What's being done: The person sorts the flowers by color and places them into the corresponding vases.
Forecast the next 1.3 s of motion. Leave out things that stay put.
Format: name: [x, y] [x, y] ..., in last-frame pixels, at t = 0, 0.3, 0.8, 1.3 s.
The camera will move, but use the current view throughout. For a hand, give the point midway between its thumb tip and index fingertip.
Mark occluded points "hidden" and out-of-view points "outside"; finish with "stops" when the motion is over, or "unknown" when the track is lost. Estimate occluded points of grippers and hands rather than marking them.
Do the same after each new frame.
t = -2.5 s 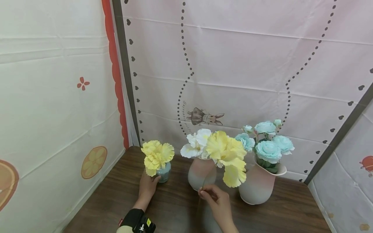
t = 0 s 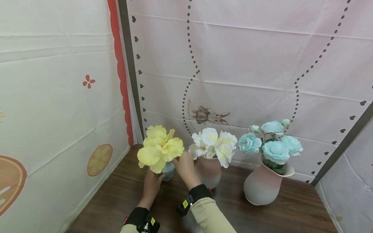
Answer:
yellow artificial iris flower: [166, 146] [159, 151] stops

